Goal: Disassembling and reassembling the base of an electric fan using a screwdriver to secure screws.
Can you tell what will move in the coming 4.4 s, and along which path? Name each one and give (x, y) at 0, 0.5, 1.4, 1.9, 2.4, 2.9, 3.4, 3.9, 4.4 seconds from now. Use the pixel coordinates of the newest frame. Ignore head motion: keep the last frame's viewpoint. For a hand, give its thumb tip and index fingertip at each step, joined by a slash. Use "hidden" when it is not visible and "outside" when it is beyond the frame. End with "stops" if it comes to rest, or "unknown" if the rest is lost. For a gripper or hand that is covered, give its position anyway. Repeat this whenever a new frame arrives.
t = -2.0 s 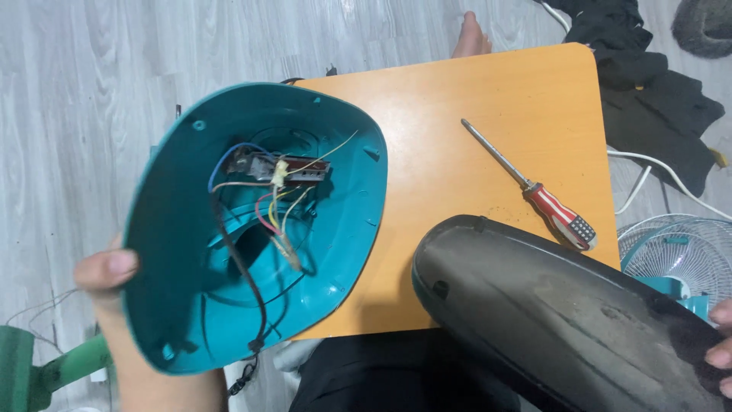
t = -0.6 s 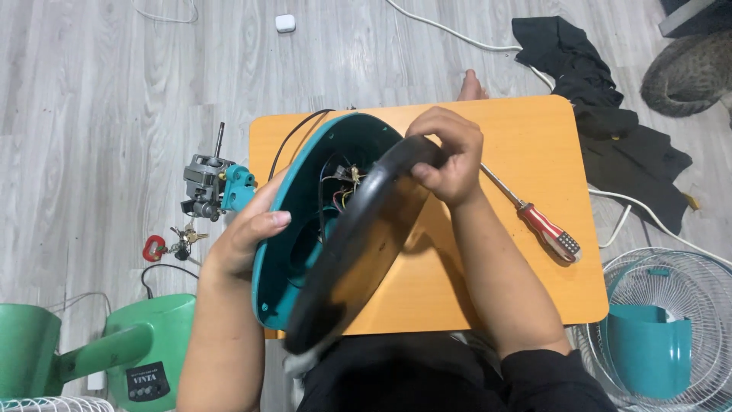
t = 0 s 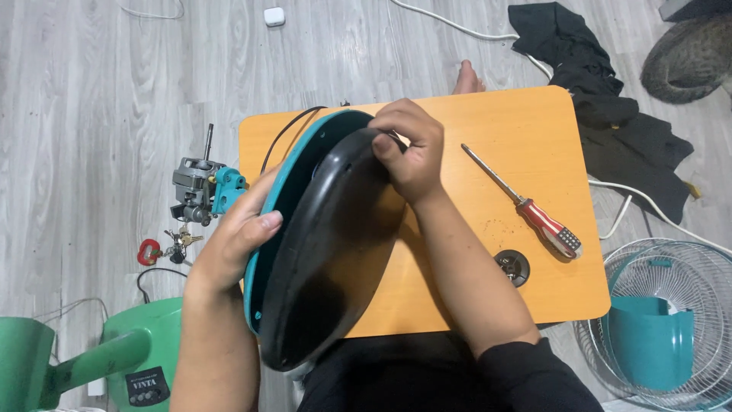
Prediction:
teal fan body with motor: (286, 206) (275, 198) (282, 191) (284, 195) (289, 224) (296, 220) (317, 204) (370, 171) (375, 167)
black base cover: (334, 250) (330, 234) (328, 230) (329, 238) (335, 260) (342, 266) (344, 279) (357, 273) (369, 266)
left hand: (279, 218)/(300, 155) (287, 259)/(297, 155) (289, 232)/(293, 156) (287, 235)/(292, 163) (304, 301)/(291, 199) (299, 304)/(284, 218) (319, 274)/(307, 191) (349, 228)/(357, 166) (350, 224)/(356, 160)
right hand: (375, 135)/(366, 137) (365, 125)/(374, 121) (392, 114)/(393, 120) (379, 127)/(358, 131) (381, 147)/(373, 154) (388, 166)/(386, 170) (385, 194)/(382, 179) (389, 196)/(393, 164) (492, 228)/(511, 205)

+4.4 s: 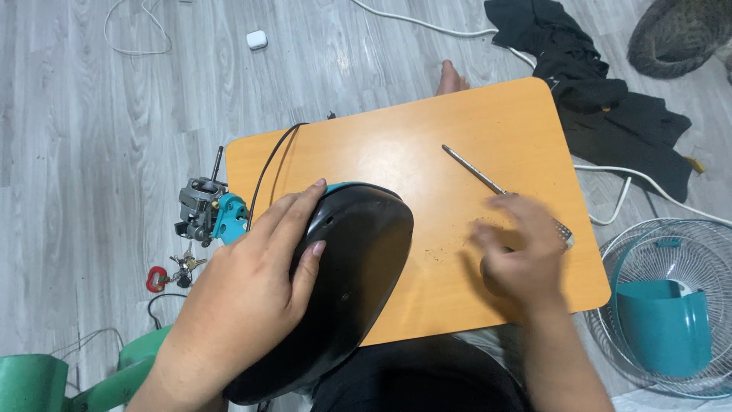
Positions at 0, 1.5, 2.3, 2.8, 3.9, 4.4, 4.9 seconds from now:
teal fan body with motor: (335, 188) (270, 237) (272, 260) (275, 269) (291, 269) (284, 266) (282, 262)
black base cover: (337, 288) (315, 271) (329, 277) (327, 288) (342, 288) stops
black power cord: (271, 154) (271, 154) (271, 154) (271, 154) (221, 203) (98, 147) (164, 267)
left hand: (315, 247)/(315, 183) (265, 350)/(247, 252) (267, 365)/(237, 287) (261, 391)/(243, 303) (229, 180)/(232, 188) (77, 106)/(91, 115) (146, 239)/(155, 246)
right hand: (474, 230)/(490, 206) (356, 251)/(362, 154) (381, 242)/(400, 179) (385, 249)/(383, 188) (377, 251)/(392, 194) stops

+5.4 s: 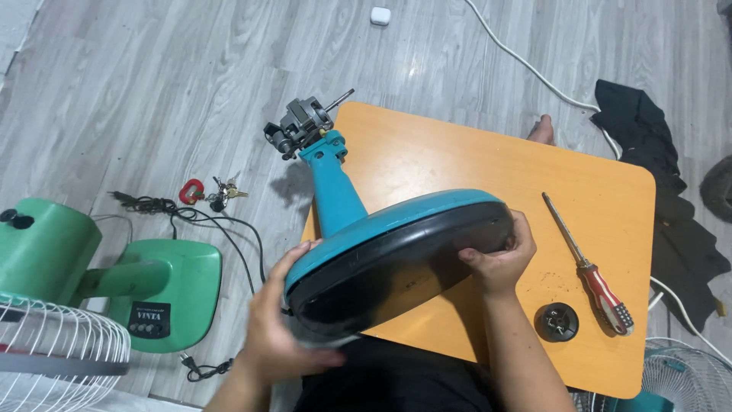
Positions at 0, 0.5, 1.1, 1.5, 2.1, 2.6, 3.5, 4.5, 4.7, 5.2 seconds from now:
teal fan body with motor: (352, 230) (351, 233) (335, 249) (399, 290) (417, 272) (418, 264) (425, 269) (435, 270) stops
black base cover: (398, 271) (408, 270) (381, 291) (483, 399) (472, 343) (473, 327) (478, 336) (486, 337) (494, 353) (495, 372)
left hand: (339, 347)/(308, 247) (360, 307)/(308, 246) (338, 339)/(271, 282) (353, 368)/(355, 348) (400, 352)/(376, 296) (409, 340)/(387, 279) (410, 334)/(416, 286) (412, 355)/(420, 330) (421, 357)/(416, 336) (414, 366)/(409, 345)
right hand: (462, 255)/(490, 212) (476, 257)/(500, 212) (450, 264)/(475, 218) (465, 266)/(493, 222) (505, 294)/(539, 254) (533, 332)/(575, 294) (585, 348)/(610, 339) (572, 346)/(613, 340) (593, 367)/(633, 362) (601, 401)/(630, 391)

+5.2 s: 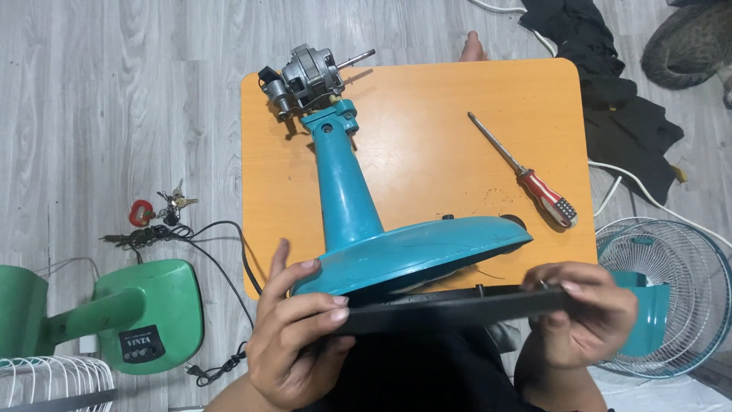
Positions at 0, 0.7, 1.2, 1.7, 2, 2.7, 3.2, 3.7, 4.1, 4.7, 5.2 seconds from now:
black base cover: (440, 314) (426, 296) (424, 300) (430, 285) (428, 289) (424, 288) (422, 290) (433, 294) (438, 293) (427, 287) (432, 289)
left hand: (354, 335)/(341, 318) (348, 327)/(342, 312) (363, 334)/(339, 302) (372, 322)/(354, 290) (372, 324)/(362, 299) (350, 326)/(344, 268) (347, 333)/(334, 279) (369, 340)/(354, 314) (362, 347)/(355, 326) (354, 332)/(341, 309) (365, 333)/(358, 313)
right hand: (550, 307)/(575, 290) (539, 277)/(541, 263) (546, 276)/(531, 257) (537, 264)/(539, 242) (534, 265)/(540, 244) (527, 263)/(541, 262) (494, 290)/(549, 260) (513, 282)/(553, 265) (510, 278)/(548, 270) (499, 274)/(535, 266) (524, 270)/(542, 283)

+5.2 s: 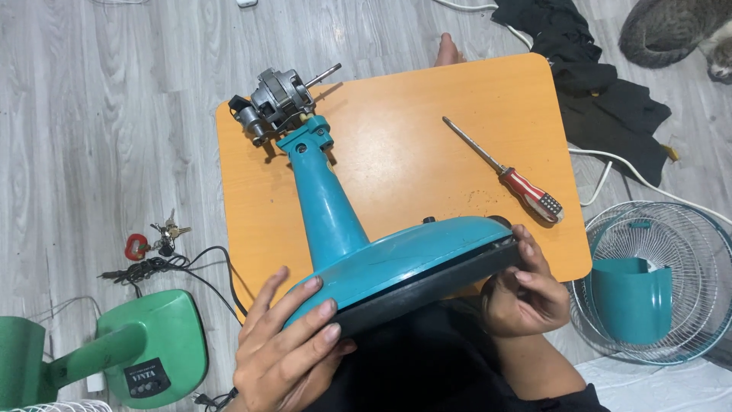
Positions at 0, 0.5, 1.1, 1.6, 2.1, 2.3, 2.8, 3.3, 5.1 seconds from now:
teal fan body with motor: (343, 247) (347, 246) (344, 247) (346, 247) (341, 250) (339, 253) (334, 254) (328, 253) (322, 251)
black base cover: (414, 294) (417, 289) (403, 292) (403, 295) (404, 299) (401, 299) (406, 299) (399, 294) (366, 307)
left hand: (352, 345)/(339, 327) (360, 339)/(348, 323) (337, 350)/(334, 280) (332, 332)/(334, 286) (327, 345)/(332, 296) (323, 355)/(316, 293) (341, 339)/(301, 281) (342, 339)/(295, 282) outside/(320, 385)
right hand: (505, 266)/(523, 277) (513, 258)/(532, 265) (502, 263)/(517, 247) (507, 262)/(526, 258) (510, 270)/(523, 244) (504, 270)/(473, 224) (518, 262)/(511, 225) (521, 260)/(519, 235) (440, 303)/(462, 216)

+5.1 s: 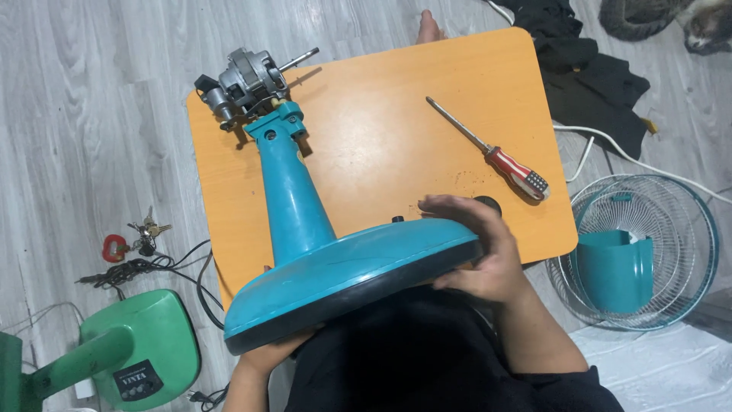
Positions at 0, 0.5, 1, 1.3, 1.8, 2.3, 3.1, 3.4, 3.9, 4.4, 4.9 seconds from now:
teal fan body with motor: (308, 243) (295, 242) (290, 238) (291, 230) (315, 157) (369, 157) (367, 146) stops
black base cover: (357, 298) (336, 299) (328, 296) (327, 289) (370, 276) (423, 267) (425, 263) (425, 264) (423, 266) (431, 267) (424, 265)
screwdriver with flag-pattern handle: (489, 151) (489, 151) (489, 151) (489, 151) (489, 151) (501, 148) (610, 293) (581, 302) (561, 315) (537, 343) (547, 343)
right hand: (431, 291)/(451, 200) (412, 286)/(415, 224) (417, 282)/(412, 239) (424, 269)/(413, 221) (428, 259)/(420, 204) (506, 189)/(526, 157) (712, 348)/(721, 334) (674, 349)/(685, 352) (594, 375)/(645, 358) outside/(555, 370) outside/(631, 400)

